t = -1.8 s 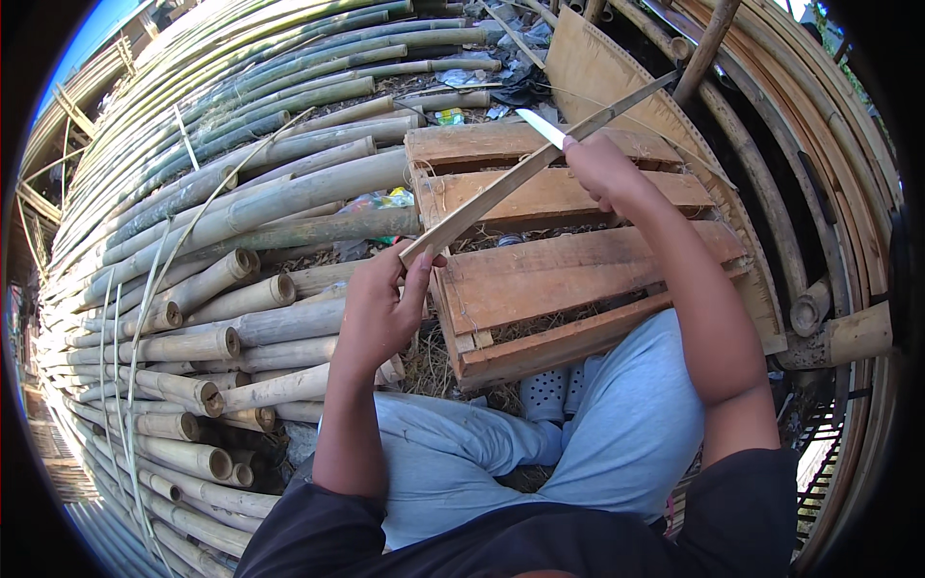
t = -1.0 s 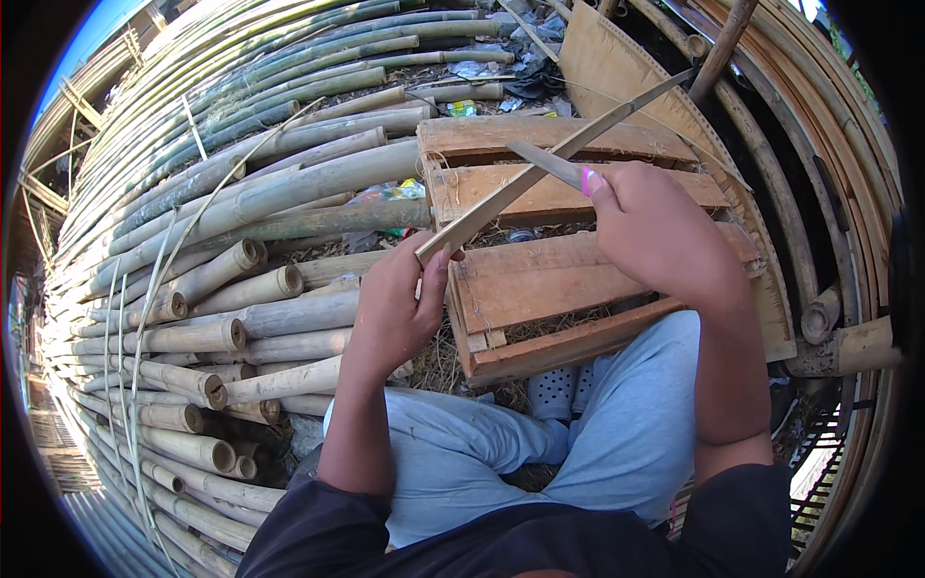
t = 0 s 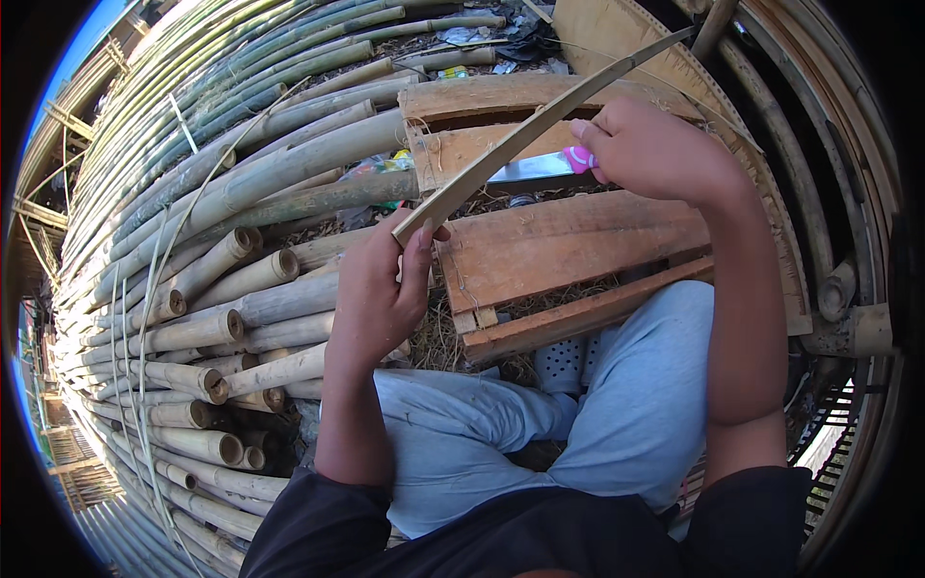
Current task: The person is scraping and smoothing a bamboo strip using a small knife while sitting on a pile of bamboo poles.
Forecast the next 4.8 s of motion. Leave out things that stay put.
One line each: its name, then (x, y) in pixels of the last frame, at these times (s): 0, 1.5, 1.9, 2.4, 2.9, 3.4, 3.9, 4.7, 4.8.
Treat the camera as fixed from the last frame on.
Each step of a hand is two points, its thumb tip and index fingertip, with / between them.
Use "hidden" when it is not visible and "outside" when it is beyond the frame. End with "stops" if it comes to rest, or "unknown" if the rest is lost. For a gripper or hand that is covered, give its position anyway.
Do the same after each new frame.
flat bamboo strip: (535, 126) (552, 118) (527, 128) (542, 121) (538, 121) (536, 122) (546, 124) (538, 117) (537, 124)
small knife with pink handle: (558, 163) (565, 91) (516, 113) (548, 101) (543, 101) (527, 114) (468, 169) (501, 128) (530, 113)
left hand: (425, 226)/(433, 236) (434, 238)/(431, 235) (425, 236)/(422, 235) (432, 237)/(428, 231) stops
right hand: (579, 129)/(613, 167) (566, 89)/(580, 130) (535, 111)/(546, 157) (553, 109)/(563, 147) (557, 103)/(569, 144) (544, 117)/(545, 160) (493, 171)/(515, 217) (526, 118)/(547, 146) (534, 120)/(557, 154)

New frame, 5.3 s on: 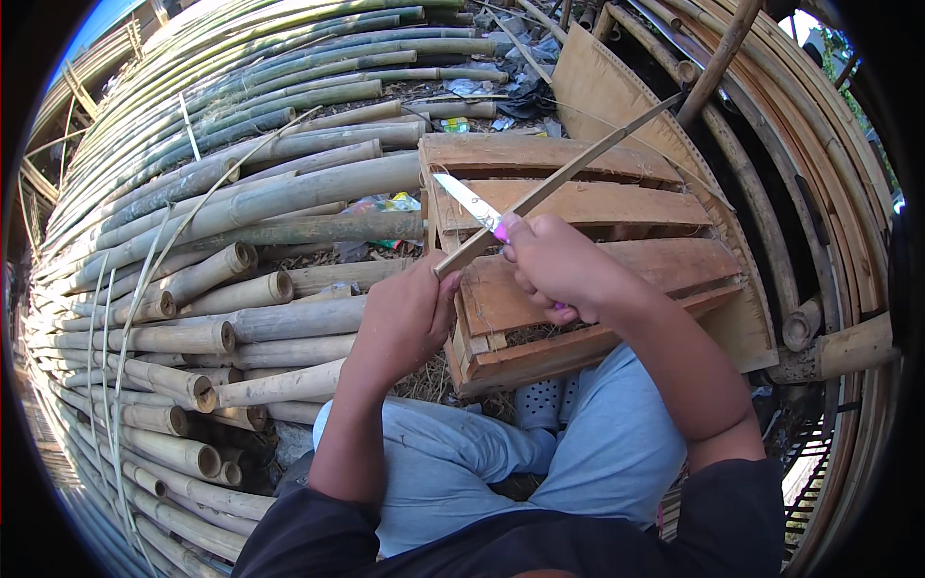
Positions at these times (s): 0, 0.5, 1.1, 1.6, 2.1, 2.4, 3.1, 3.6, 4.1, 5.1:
flat bamboo strip: (558, 179) (556, 175) (554, 174) (558, 179) (557, 173) (558, 171) (571, 169) (577, 185) (573, 186) (544, 163)
small knife with pink handle: (488, 217) (482, 212) (566, 149) (475, 228) (487, 198) (489, 180) (478, 180) (472, 223) (471, 223) (454, 176)
left hand: (455, 272)/(446, 267) (453, 273)/(442, 269) (454, 271)/(443, 265) (458, 278)/(448, 267) (456, 274)/(448, 273) (451, 260)/(453, 228) (447, 261)/(445, 222) (463, 262)/(459, 254) (444, 259)/(441, 261) (437, 253)/(436, 244)
right hand: (520, 204)/(528, 243) (508, 205)/(512, 245) (562, 168)/(560, 203) (489, 231)/(499, 272) (500, 201)/(512, 243) (487, 211)/(495, 216) (482, 217)/(493, 212) (491, 253)/(509, 241) (490, 255)/(504, 242) (465, 205)/(474, 196)

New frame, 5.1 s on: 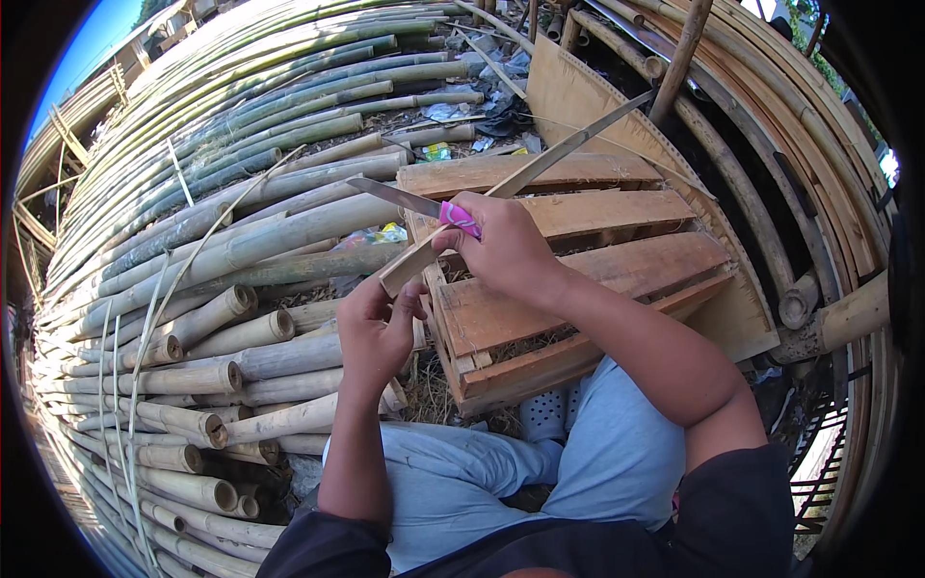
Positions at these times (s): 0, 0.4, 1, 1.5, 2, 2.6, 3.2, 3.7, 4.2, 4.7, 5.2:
flat bamboo strip: (512, 185) (517, 191) (525, 199) (523, 200) (523, 196) (520, 197) (520, 195) (510, 194) (501, 198) (513, 196) (512, 204)
small knife with pink handle: (428, 208) (421, 236) (534, 125) (565, 141) (562, 142) (560, 144) (543, 153) (528, 156) (507, 166) (536, 152) (524, 166)
left hand: (419, 283)/(418, 274) (416, 282)/(420, 262) (430, 295)/(429, 273) (438, 295)/(433, 278) (433, 292)/(433, 285) (420, 286)/(429, 283) (416, 281)/(418, 310) (412, 276)/(422, 293) (410, 275)/(420, 292) (415, 274)/(425, 288) (424, 284)/(431, 289)
right hand: (441, 234)/(449, 225) (440, 253)/(447, 237) (545, 133)/(547, 154) (576, 140)/(583, 170) (574, 141)/(582, 175) (572, 144)/(572, 174) (545, 159)/(552, 190) (541, 161)/(545, 193) (525, 165)/(530, 203) (535, 156)/(542, 193) (533, 161)/(545, 186)

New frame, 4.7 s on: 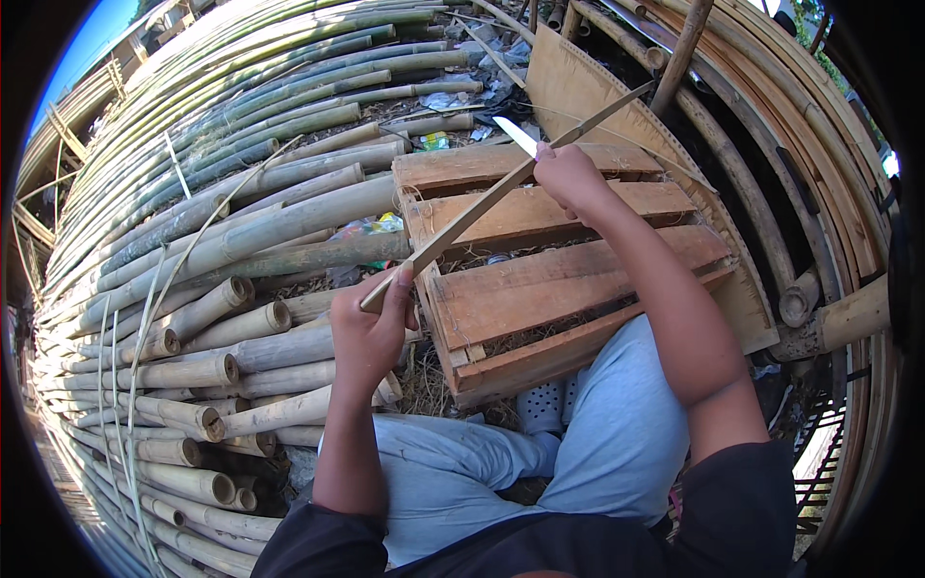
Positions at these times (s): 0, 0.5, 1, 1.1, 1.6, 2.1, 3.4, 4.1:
small knife with pink handle: (528, 143) (516, 157) (532, 149) (528, 150) (450, 206) (438, 211) (513, 158) (437, 223)
left hand: (403, 269)/(414, 282) (413, 279)/(420, 283) (416, 283)/(421, 278) (417, 283)/(422, 279) (406, 278)/(413, 280) (401, 277)/(407, 287) (409, 280)/(413, 291) (408, 286)/(411, 283)
right hand: (526, 147)/(534, 185) (525, 153)/(537, 177) (530, 155)/(542, 188) (536, 153)/(545, 186) (476, 193)/(497, 231) (469, 205)/(489, 235) (511, 167)/(526, 195) (464, 210)/(487, 238)

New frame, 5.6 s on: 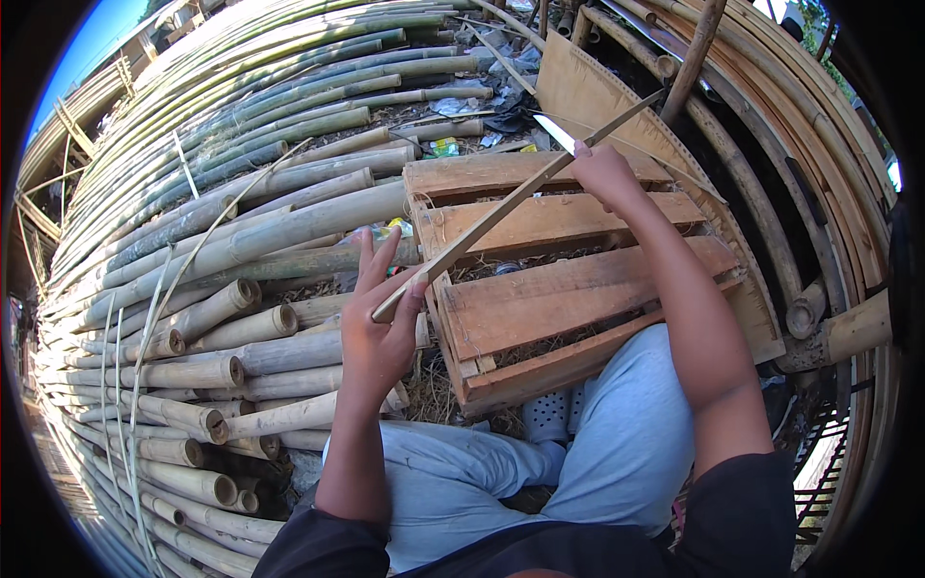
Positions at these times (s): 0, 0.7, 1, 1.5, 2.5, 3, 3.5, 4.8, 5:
small knife with pink handle: (565, 142) (578, 146) (571, 141) (545, 141) (530, 147) (549, 144) (564, 135) (512, 174) (529, 165)
left hand: (419, 280)/(422, 264) (407, 279)/(410, 273) (407, 278)/(414, 272) (406, 284)/(413, 273) (398, 275)/(408, 274) (405, 278)/(414, 277) (411, 278)/(419, 277) (398, 266)/(413, 282) (400, 267)/(414, 296)
right hand: (566, 148)/(574, 175) (579, 157)/(591, 180) (579, 146)/(588, 175) (559, 142)/(575, 173) (548, 150)/(564, 180) (557, 149)/(569, 183) (564, 143)/(573, 173) (539, 162)/(552, 191) (524, 177)/(542, 207)

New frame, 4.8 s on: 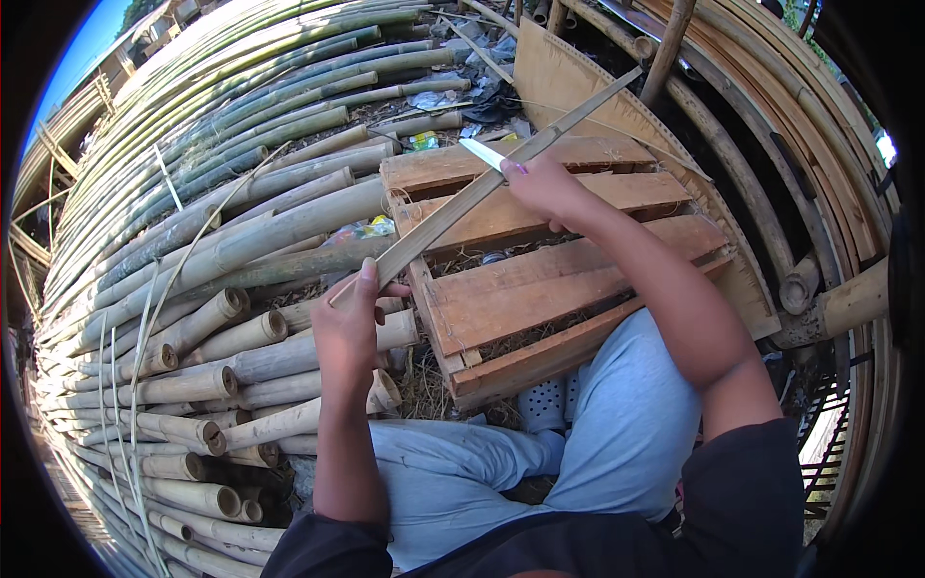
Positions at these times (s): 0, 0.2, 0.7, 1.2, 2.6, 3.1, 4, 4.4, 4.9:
flat bamboo strip: (484, 184) (493, 184) (487, 187) (478, 191) (481, 188) (486, 193) (511, 188) stops
small knife with pink handle: (494, 160) (511, 150) (498, 157) (487, 161) (453, 193) (527, 139) (523, 144) (502, 167) (469, 193)
left hand: (380, 260)/(397, 275) (382, 261)/(399, 290) (383, 263)/(398, 293) (383, 264)/(397, 290) (388, 268)/(396, 271) (390, 289)/(395, 276) (429, 286)/(424, 267) stops
right hand: (521, 146)/(536, 176) (506, 162)/(527, 192) (513, 148)/(529, 180) (511, 154)/(524, 187) (466, 183)/(478, 213) (541, 137)/(551, 171) (534, 146)/(544, 183) (509, 167)/(532, 210) (493, 186)/(515, 227)

